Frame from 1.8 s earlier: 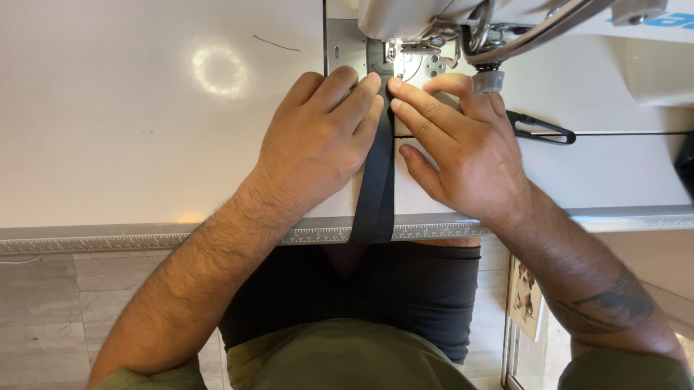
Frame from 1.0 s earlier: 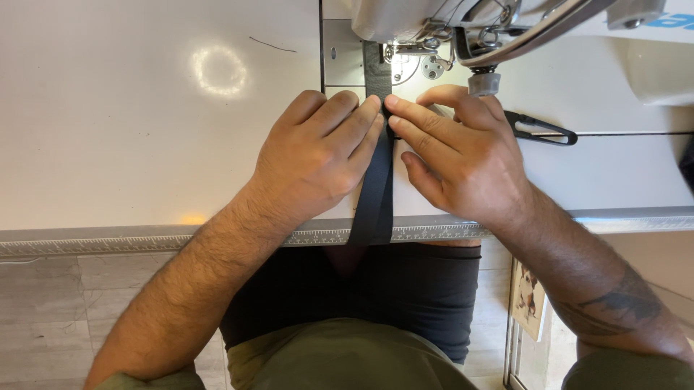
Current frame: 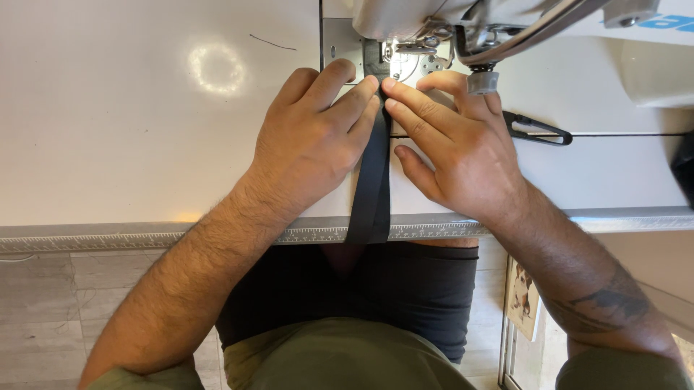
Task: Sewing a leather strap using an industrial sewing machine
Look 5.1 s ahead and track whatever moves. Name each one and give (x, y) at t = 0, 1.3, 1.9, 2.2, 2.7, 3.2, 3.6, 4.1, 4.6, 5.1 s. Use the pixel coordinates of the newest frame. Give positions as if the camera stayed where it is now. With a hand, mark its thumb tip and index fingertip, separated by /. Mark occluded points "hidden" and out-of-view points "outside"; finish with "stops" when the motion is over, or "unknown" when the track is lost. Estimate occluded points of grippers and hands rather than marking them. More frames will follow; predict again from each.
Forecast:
left hand: (364, 90)/(368, 95) (367, 109)/(368, 116) (365, 113)/(373, 113) (368, 113)/(373, 112) (364, 103)/(369, 106) (361, 93)/(363, 103) (370, 99)/(369, 108) (367, 109)/(370, 111) (366, 110)/(369, 112) (361, 102)/(366, 104)
right hand: (398, 137)/(390, 101) (411, 141)/(401, 122) (407, 143)/(399, 122) (399, 146)/(392, 122) (398, 145)/(391, 114) (398, 139)/(391, 103) (414, 131)/(397, 106) (416, 133)/(402, 114) (405, 139)/(392, 115) (406, 136)/(390, 109)

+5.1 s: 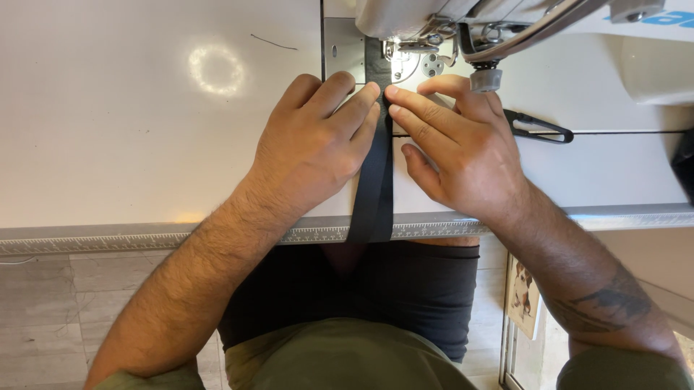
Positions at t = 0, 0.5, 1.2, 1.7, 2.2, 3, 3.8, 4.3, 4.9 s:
left hand: (363, 101)/(368, 103) (362, 92)/(368, 97) (370, 115)/(374, 117) (367, 106)/(369, 112) (360, 96)/(368, 101) (369, 117)/(374, 119) (367, 112)/(372, 114) (364, 104)/(368, 111) (365, 113)/(368, 117)
right hand: (408, 135)/(392, 108) (408, 134)/(393, 100) (414, 136)/(402, 117) (406, 139)/(394, 115) (406, 137)/(392, 107) (411, 136)/(400, 117) (405, 139)/(395, 115) (405, 135)/(393, 106) (422, 128)/(405, 108)

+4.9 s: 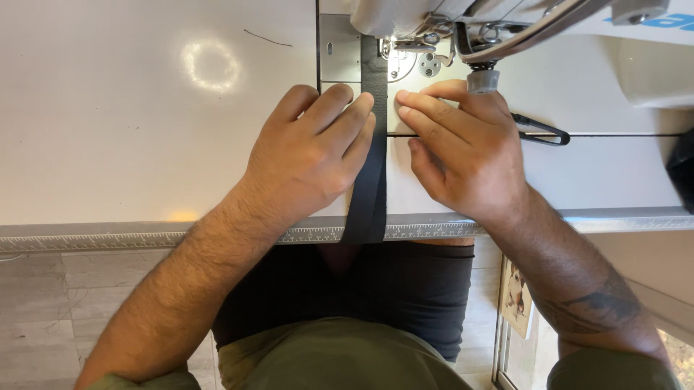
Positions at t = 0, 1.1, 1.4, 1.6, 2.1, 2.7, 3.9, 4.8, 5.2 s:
left hand: (360, 113)/(363, 117) (356, 112)/(359, 120) (352, 107)/(357, 117) (353, 104)/(358, 114) (356, 97)/(360, 104) (373, 105)/(367, 114) (357, 101)/(365, 102) (360, 115)/(365, 116) (364, 115)/(366, 115)
right hand: (418, 129)/(401, 109) (400, 139)/(390, 115) (398, 137)/(389, 113) (399, 136)/(388, 109) (396, 137)/(389, 101) (413, 131)/(405, 112) (402, 141)/(388, 112) (412, 136)/(400, 119) (401, 144)/(390, 122)

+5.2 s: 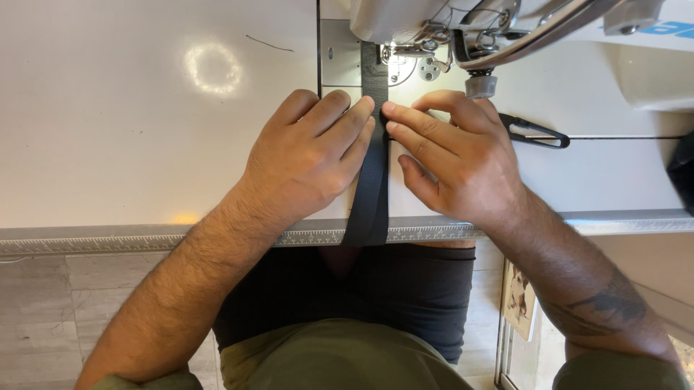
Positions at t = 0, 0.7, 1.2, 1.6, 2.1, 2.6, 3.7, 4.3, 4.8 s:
left hand: (363, 119)/(366, 118) (357, 106)/(362, 108) (351, 96)/(362, 95) (359, 115)/(365, 120) (361, 119)/(363, 116) (355, 104)/(361, 110) (362, 110)/(370, 111) (357, 98)/(361, 105) (359, 94)/(365, 100)
right hand: (400, 147)/(389, 125) (401, 137)/(388, 113) (399, 135)/(388, 100) (406, 141)/(402, 123) (397, 146)/(389, 122) (397, 143)/(387, 111) (402, 146)/(392, 121) (398, 142)/(388, 113) (396, 142)/(392, 111)

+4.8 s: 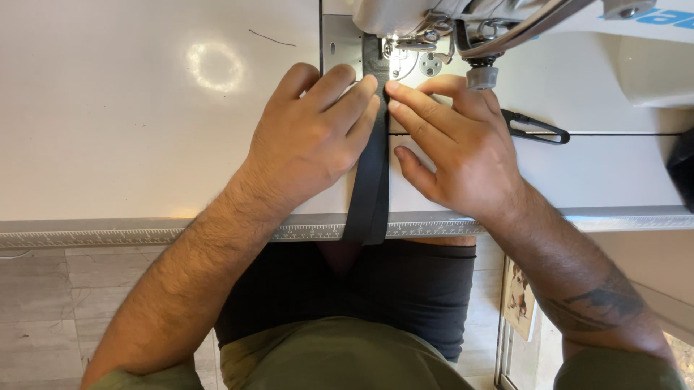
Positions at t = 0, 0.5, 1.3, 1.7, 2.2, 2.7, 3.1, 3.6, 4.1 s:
left hand: (361, 89)/(368, 95) (360, 103)/(366, 109) (360, 95)/(364, 104) (356, 90)/(364, 94) (372, 98)/(369, 105) (367, 103)/(376, 105) (368, 100)/(374, 105) (359, 92)/(366, 92) (363, 105)/(369, 109)
right hand: (398, 137)/(394, 106) (403, 141)/(399, 117) (400, 139)/(390, 113) (398, 138)/(390, 102) (403, 137)/(399, 115) (402, 142)/(394, 118) (396, 144)/(391, 118) (395, 139)/(393, 103) (411, 132)/(404, 110)

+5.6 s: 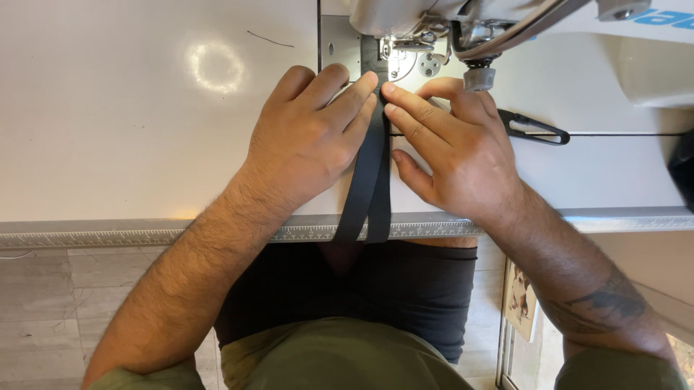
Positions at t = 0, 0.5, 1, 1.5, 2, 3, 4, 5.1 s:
left hand: (359, 95)/(364, 97) (367, 104)/(373, 107) (371, 108)/(373, 112) (363, 108)/(371, 112) (365, 109)/(371, 114) (354, 99)/(367, 95) (361, 111)/(365, 117) (365, 111)/(368, 108)
right hand: (395, 140)/(391, 108) (406, 137)/(399, 115) (405, 138)/(396, 118) (401, 149)/(399, 147) (405, 146)/(403, 145) (399, 139)/(389, 112) (408, 138)/(402, 118) (394, 143)/(389, 117)

